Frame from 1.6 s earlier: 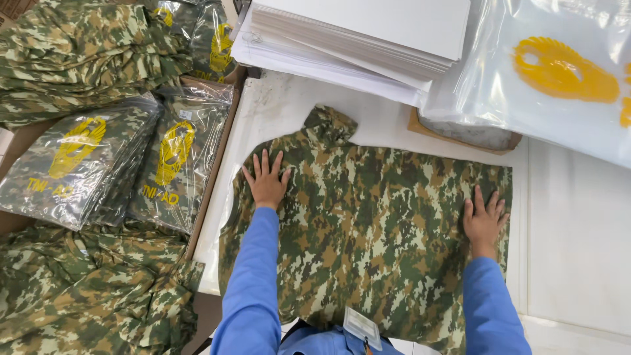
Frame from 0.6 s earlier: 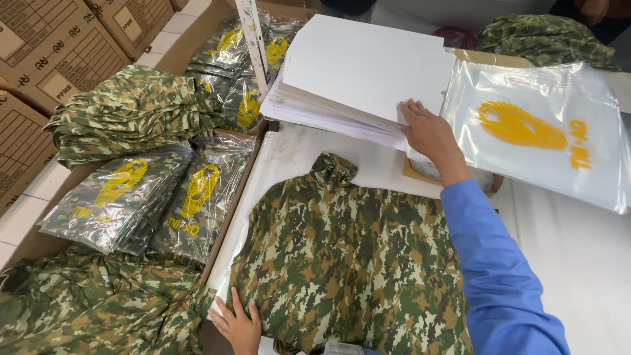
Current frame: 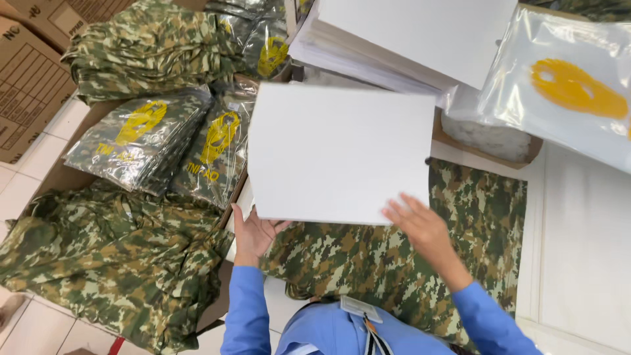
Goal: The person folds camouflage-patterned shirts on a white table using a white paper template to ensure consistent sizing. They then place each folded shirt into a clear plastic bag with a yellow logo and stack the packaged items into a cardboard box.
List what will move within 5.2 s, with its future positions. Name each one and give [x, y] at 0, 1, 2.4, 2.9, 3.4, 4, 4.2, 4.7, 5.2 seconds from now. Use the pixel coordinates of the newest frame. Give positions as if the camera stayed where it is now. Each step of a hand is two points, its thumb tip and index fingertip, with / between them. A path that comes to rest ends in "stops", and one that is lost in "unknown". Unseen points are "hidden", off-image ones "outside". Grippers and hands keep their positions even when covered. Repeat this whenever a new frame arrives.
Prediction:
camouflage T-shirt: [394, 254] [394, 254] [417, 192] [412, 194] [399, 209] [393, 242] [392, 250] [393, 260] [389, 240]
white paper template sheet: [340, 155] [326, 213] [280, 195] stops
left hand: [241, 212]/[270, 200] [249, 251]/[246, 237] [315, 156]/[312, 147] [278, 189]/[289, 180] [278, 196]/[284, 195] [288, 224]/[289, 219] [303, 264]/[307, 256] [269, 302]/[257, 304] [283, 217]/[289, 204]
right hand: [403, 226]/[386, 218] [377, 241]/[386, 235] [507, 195]/[513, 175] [519, 273]/[518, 259] [344, 191]/[347, 175] [464, 311]/[469, 309] [501, 342]/outside outside [514, 280]/[531, 279]

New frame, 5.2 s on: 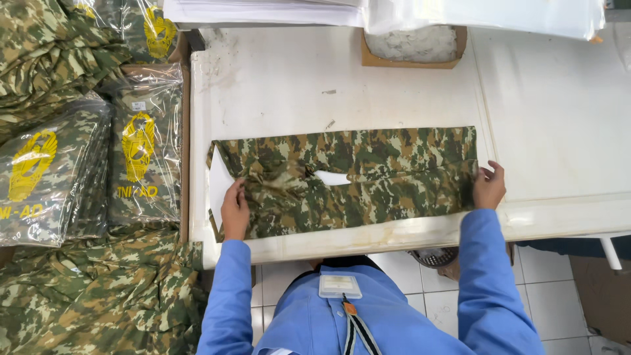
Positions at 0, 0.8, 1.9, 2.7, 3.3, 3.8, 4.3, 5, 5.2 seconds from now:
camouflage T-shirt: [355, 182] [368, 177] [370, 180] [364, 171] [364, 167] [351, 177] [354, 172] [359, 169] [363, 173]
small clear plastic clip: hidden hidden hidden hidden [274, 170] [256, 200] [251, 200] [254, 199] [239, 196]
left hand: [243, 201]/[243, 185] [254, 219]/[249, 221] [260, 203]/[260, 201] [256, 205]/[248, 206] [259, 206]/[251, 206] [260, 210]/[250, 211] [259, 211]/[252, 210] [256, 207]/[248, 207] [256, 206]/[249, 206]
right hand: [479, 172]/[492, 165] [281, 178]/[271, 162] [267, 190]/[270, 187] [393, 50]/[400, 36] [284, 168]/[274, 166] [261, 198]/[259, 200] [257, 195]/[260, 199] [263, 205]/[256, 202] [269, 205]/[261, 201]

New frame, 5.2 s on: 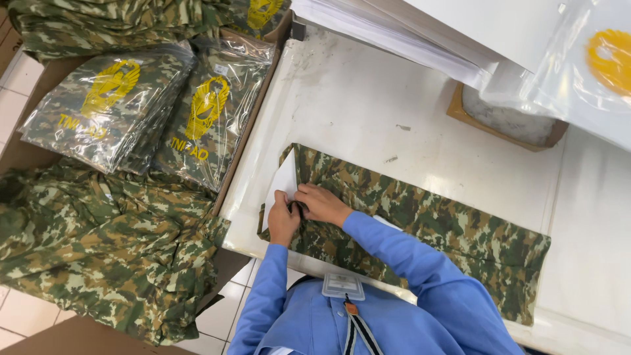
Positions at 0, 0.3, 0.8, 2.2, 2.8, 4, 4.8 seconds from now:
camouflage T-shirt: [409, 222] [382, 216] [380, 224] [311, 220] [316, 220] [355, 179] [355, 179]
clear plastic bag with yellow logo: [590, 69] [590, 69] [590, 69] [590, 69] [590, 69] [590, 69] outside
small clear plastic clip: [282, 193] [264, 180] [264, 180] hidden hidden hidden hidden
left hand: [294, 209]/[288, 208] [260, 196]/[252, 191] [352, 228]/[359, 210] [261, 201]/[262, 198] [261, 171]/[251, 173] [292, 226]/[302, 221] [293, 223]/[300, 218]
right hand: [306, 213]/[300, 207] [343, 218]/[336, 204] [507, 258]/[495, 239] [370, 224]/[372, 225] [342, 153]/[354, 150] [499, 169]/[490, 157] [587, 99]/[587, 96]

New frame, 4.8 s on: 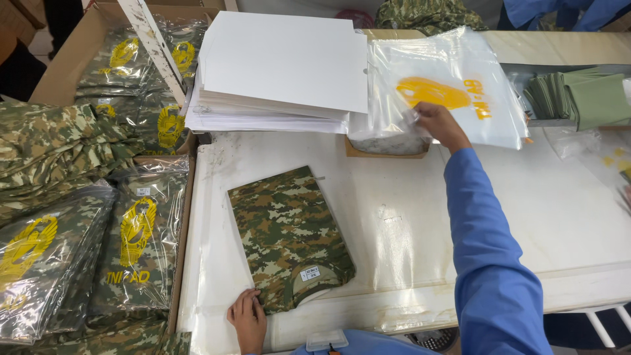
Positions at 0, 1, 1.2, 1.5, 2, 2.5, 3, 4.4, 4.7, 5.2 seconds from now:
clear plastic bag with yellow logo: [444, 91] [314, 234] [310, 234] [309, 241] [311, 247] [327, 231] [285, 244] [274, 168] stops
left hand: [256, 306]/[261, 299] [318, 302]/[320, 299] [321, 307]/[326, 298] [342, 307]/[339, 293] [350, 283]/[351, 285] [319, 291]/[322, 281] [264, 318]/[264, 291] [242, 205]/[233, 184] [244, 203]/[232, 186] [242, 209]/[231, 191]
right hand: [415, 122]/[414, 120] [381, 253]/[379, 244] [386, 277]/[373, 275] [357, 290]/[357, 286] [356, 293]/[361, 295] [395, 269]/[394, 257] [343, 268]/[344, 266] [322, 179]/[325, 179] [325, 183]/[328, 182] [325, 199]/[328, 199]

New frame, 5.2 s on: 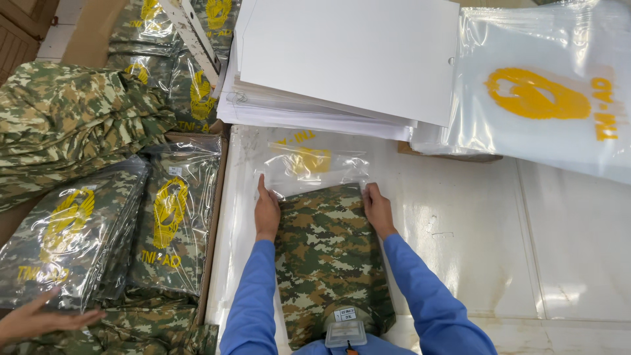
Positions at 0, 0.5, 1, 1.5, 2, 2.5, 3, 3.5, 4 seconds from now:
camouflage T-shirt: [330, 261] [324, 267] [326, 269] [324, 261] [323, 268] [311, 268] [334, 248] [360, 257] [194, 236]
clear plastic bag with yellow logo: [314, 163] [309, 164] [306, 169] [300, 173] [319, 186] [312, 270] [341, 247] [361, 251] [195, 230]
left hand: [272, 202]/[261, 182] [268, 199]/[261, 185] [267, 224]/[260, 207] [261, 230]/[251, 217] [273, 244]/[265, 245] outside [309, 309]/[305, 293] [337, 345]/[322, 320] outside
right hand: [365, 199]/[367, 199] [276, 258]/[271, 254] [280, 246]/[283, 252] [339, 215]/[363, 194] [374, 249]/[379, 252] [389, 338]/[391, 341] [438, 245]/[455, 225] [395, 277]/[397, 271] [246, 253]/[247, 242]

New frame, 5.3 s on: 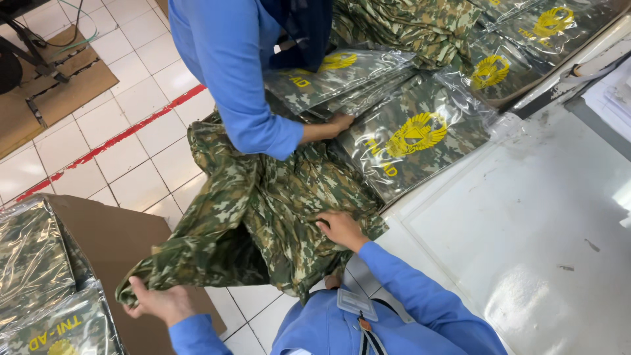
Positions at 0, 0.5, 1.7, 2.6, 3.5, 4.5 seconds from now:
camouflage T-shirt: [232, 227] [258, 245] outside outside [522, 308] [516, 313]
left hand: [135, 287]/[137, 290] [262, 335]/[262, 325] outside outside [424, 225]/[417, 221] [502, 212]/[500, 197]
right hand: [319, 229]/[317, 222] [326, 295]/[305, 319] outside outside outside outside

